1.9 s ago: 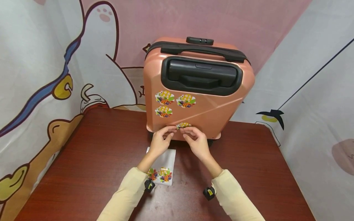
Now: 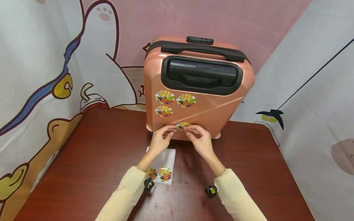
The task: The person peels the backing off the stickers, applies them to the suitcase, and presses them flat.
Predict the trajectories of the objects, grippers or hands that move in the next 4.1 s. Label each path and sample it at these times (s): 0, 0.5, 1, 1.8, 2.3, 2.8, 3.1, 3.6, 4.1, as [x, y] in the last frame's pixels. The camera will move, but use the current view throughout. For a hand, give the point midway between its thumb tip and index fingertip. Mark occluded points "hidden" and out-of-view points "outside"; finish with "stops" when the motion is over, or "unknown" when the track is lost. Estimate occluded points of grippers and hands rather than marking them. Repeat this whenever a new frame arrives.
left hand: [179, 130] [179, 130] [179, 130] [179, 130] [179, 130] [177, 133] [173, 136] [162, 140] [151, 148]
right hand: [190, 130] [192, 131] [194, 127] [197, 128] [199, 127] [196, 132] [193, 138] [187, 150] [184, 157]

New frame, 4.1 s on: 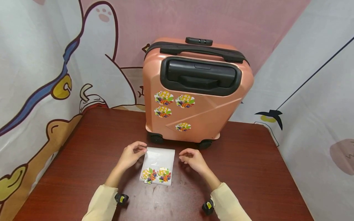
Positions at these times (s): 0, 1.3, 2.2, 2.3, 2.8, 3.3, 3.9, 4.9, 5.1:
white sticker backing sheet: [158, 165] [158, 165] [159, 163] [160, 162] [162, 161] stops
colorful fruit sticker: [149, 175] [149, 175] [151, 171] [152, 170] [154, 168] [156, 167] stops
left hand: [150, 149] [146, 164] [150, 165] [150, 164] [153, 163] [154, 163] [156, 163] stops
right hand: [184, 157] [175, 169] [177, 165] [178, 164] [180, 163] [175, 159] [167, 163] stops

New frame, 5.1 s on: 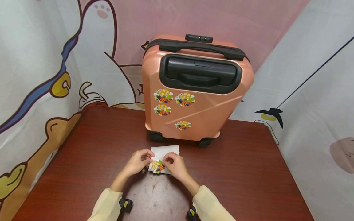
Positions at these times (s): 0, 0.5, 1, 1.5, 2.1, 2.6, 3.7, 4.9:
colorful fruit sticker: [157, 166] [157, 168] [155, 170] [156, 168] [163, 161] [167, 156] [175, 150] [192, 136]
left hand: [157, 160] [155, 159] [154, 160] [151, 161] [151, 155] [161, 155] [172, 150] [191, 137]
right hand: [166, 163] [165, 166] [164, 169] [166, 168] [173, 161] [177, 158] [184, 153] [201, 140]

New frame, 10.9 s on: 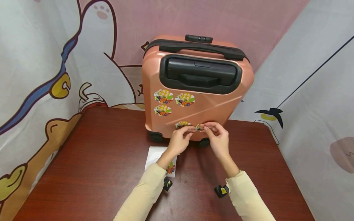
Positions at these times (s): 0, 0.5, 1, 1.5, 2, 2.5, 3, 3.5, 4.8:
right hand: [208, 127] [207, 129] [206, 132] [208, 127] [205, 132] [207, 129] [208, 128] [210, 131] [217, 127]

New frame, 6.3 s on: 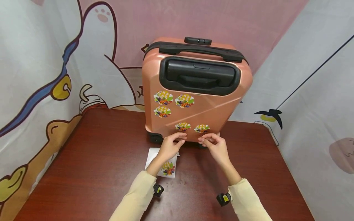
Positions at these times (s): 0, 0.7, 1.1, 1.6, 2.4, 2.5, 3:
left hand: [189, 138] [174, 141] [164, 146] [153, 152] [151, 163] stops
right hand: [205, 138] [193, 152] [188, 159] [183, 165] [179, 167] stops

